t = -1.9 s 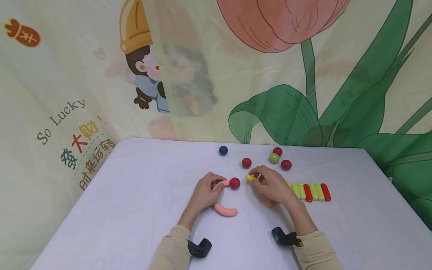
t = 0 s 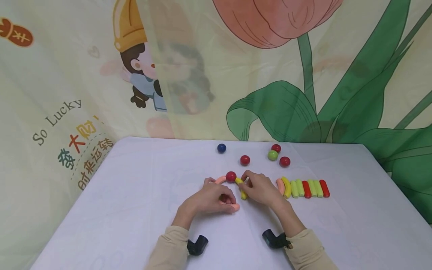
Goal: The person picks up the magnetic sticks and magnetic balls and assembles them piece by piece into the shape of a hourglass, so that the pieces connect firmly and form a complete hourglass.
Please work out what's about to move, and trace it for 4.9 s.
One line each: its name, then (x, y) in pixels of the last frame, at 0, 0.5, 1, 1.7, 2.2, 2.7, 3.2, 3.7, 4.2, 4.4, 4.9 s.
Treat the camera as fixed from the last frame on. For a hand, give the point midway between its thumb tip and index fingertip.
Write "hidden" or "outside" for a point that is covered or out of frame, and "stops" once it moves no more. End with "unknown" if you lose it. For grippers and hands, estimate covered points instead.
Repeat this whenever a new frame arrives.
left hand: (234, 209) (235, 206) (225, 177) (223, 179) stops
right hand: (239, 185) (238, 185) (239, 185) (239, 184) (239, 184) (240, 183) (240, 179) (235, 168) (226, 158) (223, 154) (215, 149)

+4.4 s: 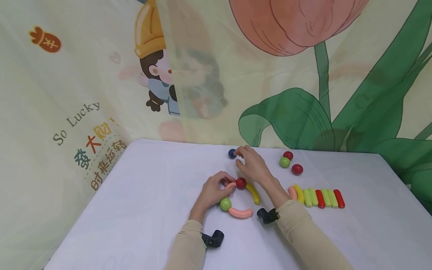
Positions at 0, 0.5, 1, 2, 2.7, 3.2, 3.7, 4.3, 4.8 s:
blue magnetic ball: (232, 154) (231, 154) (231, 156) (236, 159) (241, 171) (250, 181) (250, 191) (256, 196) (256, 200)
left hand: (234, 185) (234, 185) (234, 185) (234, 185) (234, 185) (234, 185) (235, 184) (248, 204) (246, 216)
right hand: (235, 159) (227, 153) (228, 157) (230, 161) (235, 170) (244, 182) (245, 192) (252, 197) (251, 201)

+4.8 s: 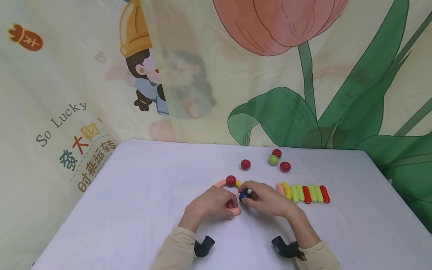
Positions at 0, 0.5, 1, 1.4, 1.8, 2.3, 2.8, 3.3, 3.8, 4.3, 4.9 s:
pink curved magnetic stick: (219, 184) (219, 184) (219, 184) (219, 184) (219, 184) (219, 184) (219, 184) (219, 181) (226, 178) (224, 182) (224, 182)
left hand: (234, 214) (231, 210) (231, 208) (230, 208) (229, 207) (228, 208) (228, 210) (231, 209) (237, 198) (222, 179) (222, 182)
right hand: (239, 198) (238, 198) (236, 200) (237, 198) (241, 197) (241, 197) (242, 195) (241, 194) (245, 192) (248, 188) (238, 193)

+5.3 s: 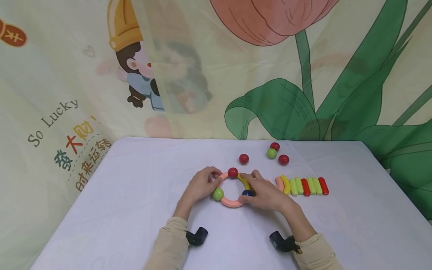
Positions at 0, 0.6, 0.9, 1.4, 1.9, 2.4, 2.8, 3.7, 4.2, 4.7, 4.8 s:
short red magnetic stick: (323, 186) (323, 186) (323, 186) (323, 186) (323, 186) (325, 188) (328, 189) (320, 174) (298, 179) (283, 181) (280, 182)
right hand: (238, 189) (258, 176) (276, 169) (305, 165) (320, 173) (320, 183) (321, 184) (313, 167) (296, 170) (281, 173) (278, 174)

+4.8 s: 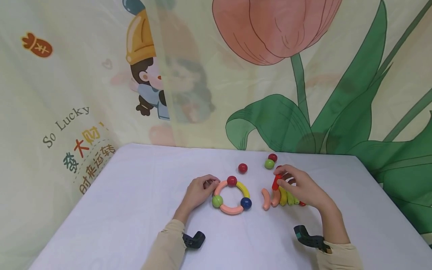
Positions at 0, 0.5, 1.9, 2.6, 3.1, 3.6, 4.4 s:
yellow curved magnetic stick: (244, 188) (244, 188) (244, 188) (238, 187) (236, 188) (235, 186) (233, 185)
red magnetic ball: (232, 181) (232, 181) (232, 181) (226, 183) (223, 185) (220, 186) (219, 189)
pink curved magnetic stick: (220, 187) (220, 187) (220, 187) (216, 193) (214, 201) (216, 203) (221, 207)
pink curved magnetic stick: (232, 210) (232, 210) (232, 210) (232, 213) (235, 215) (242, 212) (247, 205)
green magnetic ball: (217, 201) (217, 201) (217, 201) (217, 208) (218, 212) (226, 214) (234, 214)
blue magnetic ball: (246, 202) (246, 202) (246, 202) (245, 202) (245, 202) (246, 195) (246, 190)
short red magnetic stick: (277, 182) (265, 182) (248, 190) (246, 190) (246, 191) (247, 184) (246, 179)
left hand: (217, 183) (217, 183) (218, 182) (222, 182) (225, 185) (223, 186) (224, 189)
right hand: (276, 180) (264, 182) (248, 189) (279, 180) (294, 181) (301, 181) (305, 183)

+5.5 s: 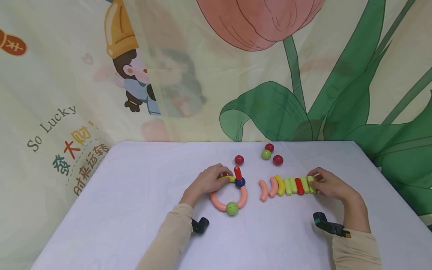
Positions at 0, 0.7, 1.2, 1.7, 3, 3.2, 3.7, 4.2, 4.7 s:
yellow curved magnetic stick: (228, 178) (219, 181) (217, 182) hidden (216, 182) stops
pink curved magnetic stick: (216, 202) (219, 210) (229, 208) stops
pink curved magnetic stick: (244, 198) (241, 193) (239, 184) stops
green magnetic ball: (232, 208) (236, 208) (243, 198) stops
blue magnetic ball: (240, 182) (232, 180) (226, 177) stops
short red magnetic stick: (238, 173) (228, 173) (222, 171) (225, 168) stops
short lime green magnetic stick: (312, 184) (312, 182) (310, 177) (298, 172) (272, 173) (265, 176) (255, 179) (248, 182) (243, 185)
left hand: (229, 179) (226, 181) (222, 178) (227, 176) (220, 179) stops
right hand: (309, 181) (310, 178) (307, 171) (296, 168) (270, 170) (264, 173) (254, 178) (246, 180) (242, 184)

